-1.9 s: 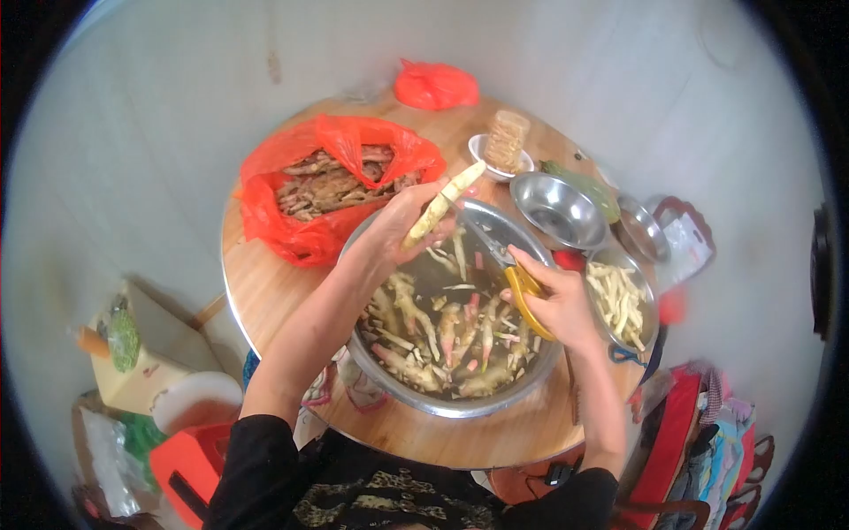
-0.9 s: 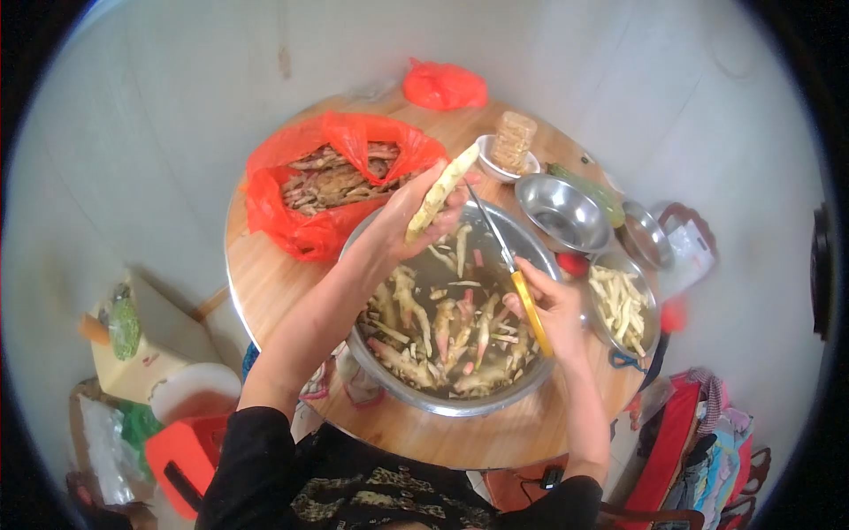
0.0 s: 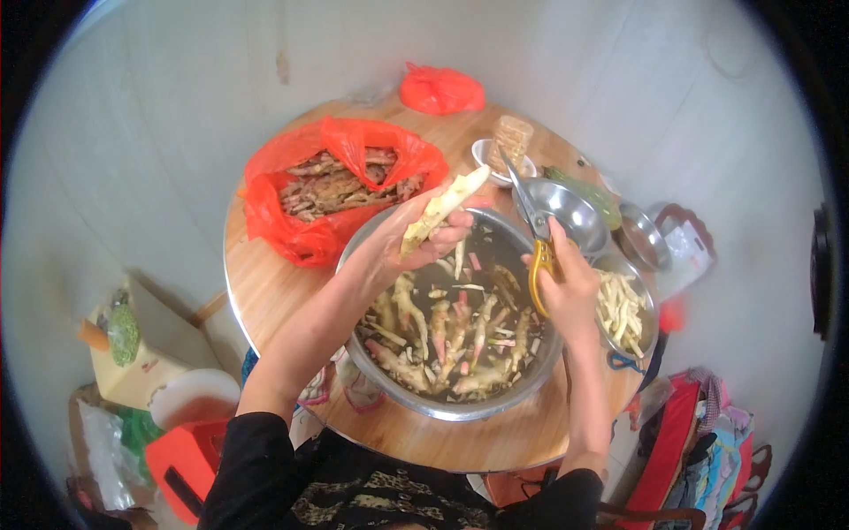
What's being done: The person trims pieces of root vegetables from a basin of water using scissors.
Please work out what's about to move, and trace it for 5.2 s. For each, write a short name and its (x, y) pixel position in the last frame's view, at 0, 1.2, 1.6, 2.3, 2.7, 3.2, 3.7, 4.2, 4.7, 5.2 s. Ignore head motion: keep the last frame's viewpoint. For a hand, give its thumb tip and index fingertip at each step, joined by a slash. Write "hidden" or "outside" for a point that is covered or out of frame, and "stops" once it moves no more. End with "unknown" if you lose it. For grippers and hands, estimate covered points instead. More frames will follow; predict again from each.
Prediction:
yellow-handled scissors: (539, 236) (526, 266) (496, 286) (504, 282) (495, 287) (497, 277) (494, 270) (480, 277) (473, 277) (475, 271)
long pale ginger piece: (444, 208) (441, 201) (445, 206) (456, 192) (448, 190) (453, 190) (446, 185) (444, 187) (431, 181) (432, 182)
left hand: (453, 183)/(481, 201) (442, 173)/(476, 191) (448, 173)/(474, 193) (445, 187)/(463, 169) (438, 185)/(456, 170) (436, 185)/(463, 173) (429, 176)/(452, 178) (432, 180)/(455, 186) (420, 174)/(450, 177) (421, 172)/(437, 180)
right hand: (536, 266)/(553, 219) (527, 289)/(535, 241) (503, 319)/(497, 270) (510, 312)/(503, 269) (499, 315)/(492, 270) (503, 304)/(500, 258) (499, 299)/(499, 253) (489, 303)/(487, 258) (482, 307)/(472, 258) (486, 303)/(480, 253)

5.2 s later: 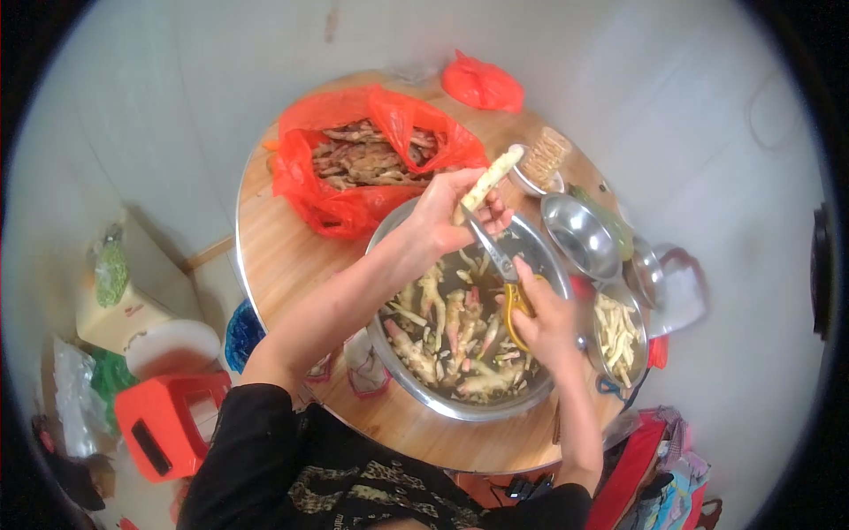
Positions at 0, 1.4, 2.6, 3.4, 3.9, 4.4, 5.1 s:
yellow-handled scissors: (511, 277) (507, 283) (536, 291) (541, 317) (564, 309) (570, 340) (576, 247)
long pale ginger piece: (488, 180) (471, 179) (508, 199) (512, 197) (519, 223) (502, 269) (535, 278)
left hand: (480, 167)/(493, 179) (473, 161)/(494, 167) (502, 194)/(516, 183) (501, 195)/(523, 185) (514, 222)/(530, 221) (487, 274)/(498, 257) (532, 291)/(549, 264)
right hand: (514, 310)/(521, 261) (507, 318)/(510, 270) (538, 319)/(548, 273) (540, 348)/(555, 302) (561, 338)/(582, 297) (562, 358)/(586, 328) (563, 270)/(587, 247)

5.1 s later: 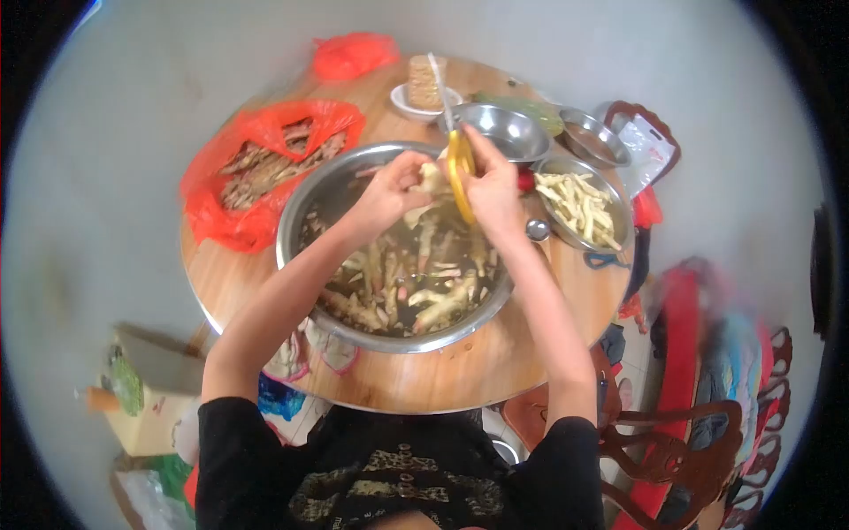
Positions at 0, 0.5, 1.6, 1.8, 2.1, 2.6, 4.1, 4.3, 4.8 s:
yellow-handled scissors: (452, 135) (581, 127) (505, 172) (475, 160) (415, 132) (423, 126) (457, 123) (489, 118) (486, 119)
long pale ginger piece: (428, 185) (539, 160) hidden hidden hidden hidden hidden hidden hidden
branched ginger piece with shoots: hidden hidden (375, 198) (384, 188) (399, 202) (388, 190) (416, 186) (435, 165) (429, 169)
left hand: (432, 198)/(436, 165) (363, 174)/(364, 168) (370, 191)/(366, 190) (374, 180)/(374, 180) (387, 187)/(386, 186) (379, 178)/(378, 182) (408, 182)/(401, 196) (410, 186)/(405, 198) (407, 219)/(398, 225)
right hand: (449, 163)/(466, 130) (567, 128)/(581, 105) (499, 193)/(510, 159) (461, 184)/(477, 158) (404, 155)/(418, 129) (408, 151)/(424, 119) (441, 139)/(453, 120) (470, 127)/(482, 114) (464, 129)/(482, 116)

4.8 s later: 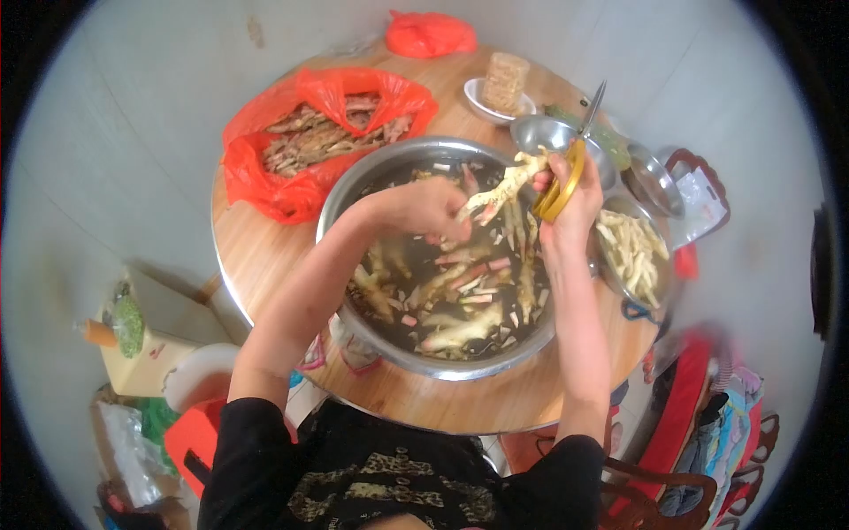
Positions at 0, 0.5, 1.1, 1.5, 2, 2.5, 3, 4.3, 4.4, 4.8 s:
yellow-handled scissors: (576, 148) (565, 172) (479, 173) (549, 228) (549, 250) (532, 248) (519, 248) (474, 123) (470, 129) (480, 135)
branched ginger piece with shoots: (507, 187) (491, 152) (426, 157) (443, 165) (448, 190) (450, 190) (448, 192) (446, 192) (442, 197) (462, 191)
left hand: (472, 237)/(459, 239) (478, 155)/(488, 155) (424, 132)/(429, 124) (463, 157)/(473, 154) (470, 194)/(479, 198) (472, 196)/(485, 185) (466, 200)/(481, 187) (454, 162)/(452, 164) (453, 168)/(450, 170) (453, 177)/(445, 174)
right hand: (553, 155)/(570, 142) (551, 160)/(558, 157) (465, 192)/(481, 168) (537, 250)/(543, 213) (539, 280)/(552, 235) (515, 280)/(534, 239) (506, 272)/(511, 240) (462, 149)/(478, 123) (461, 155)/(477, 128) (469, 162)/(482, 136)

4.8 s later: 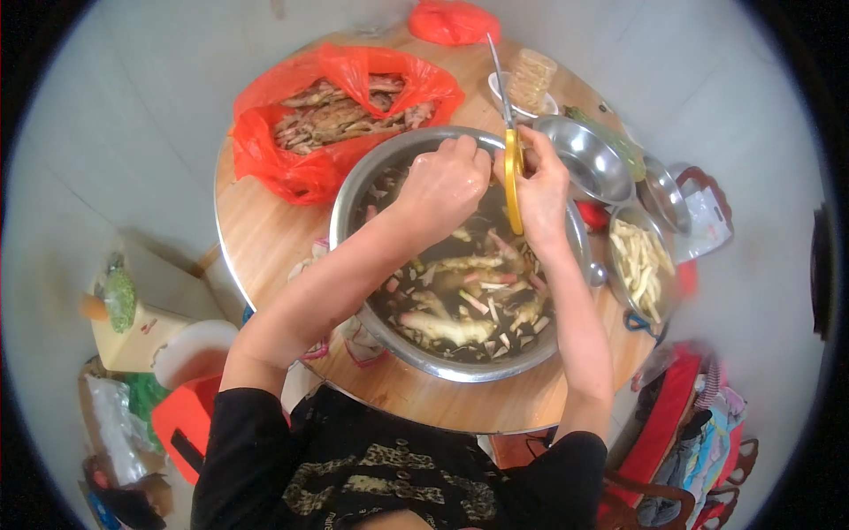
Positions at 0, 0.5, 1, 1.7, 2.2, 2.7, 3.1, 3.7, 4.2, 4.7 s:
yellow-handled scissors: (511, 132) (524, 137) (525, 139) (544, 129) (535, 133) (553, 131) (564, 131) (574, 131) (568, 132) (589, 131)
branched ginger piece with shoots: (487, 188) (465, 197) (469, 197) (495, 184) (495, 179) (504, 181) (499, 183) (510, 180) (509, 186) (516, 182)
left hand: (479, 173)/(471, 169) (440, 166)/(439, 165) (448, 177)/(447, 166) (501, 198)/(512, 175) (499, 194)/(497, 181) (489, 201)/(487, 196) (424, 225)/(431, 222) (494, 182)/(498, 166) (491, 195)/(487, 185) (495, 205)/(502, 175)
right hand: (497, 159)/(512, 134) (508, 161)/(524, 127) (509, 163)/(522, 135) (521, 155)/(534, 125) (515, 158)/(529, 125) (527, 152)/(545, 127) (542, 146)/(557, 130) (548, 145)/(563, 122) (542, 149)/(559, 121) (562, 146)/(571, 122)

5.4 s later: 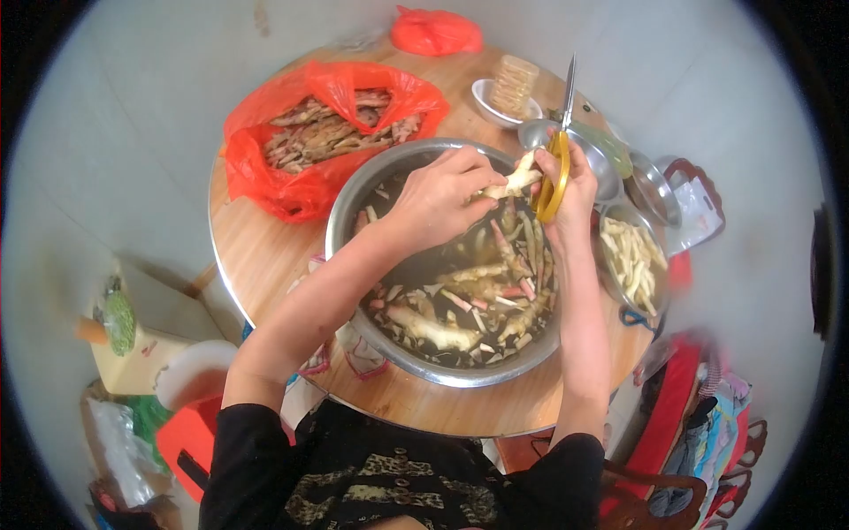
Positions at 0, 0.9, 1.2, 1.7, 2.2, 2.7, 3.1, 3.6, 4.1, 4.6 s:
yellow-handled scissors: (561, 138) (561, 145) (586, 151) (571, 146) (563, 144) (533, 139) (534, 140) (535, 140) (542, 142) (534, 142)
branched ginger piece with shoots: (508, 184) (515, 179) (512, 176) (512, 184) (485, 160) (458, 151) (462, 161) (460, 150) (487, 174) (488, 179)
left hand: (490, 203)/(500, 184) (488, 196)/(490, 192) (444, 191)/(450, 180) (480, 197)/(479, 171) (482, 170)/(494, 161) (459, 135)/(468, 152) (461, 130)/(468, 163) (462, 141)/(469, 160) (490, 175)/(486, 173) (490, 189)/(496, 172)
right hand: (538, 151)/(547, 131) (543, 155)/(550, 141) (563, 152)/(574, 147) (552, 151)/(565, 141) (546, 148)/(552, 143) (516, 158)/(533, 138) (515, 156)/(528, 140) (516, 156)/(531, 138) (522, 157)/(535, 141) (510, 162)/(528, 141)

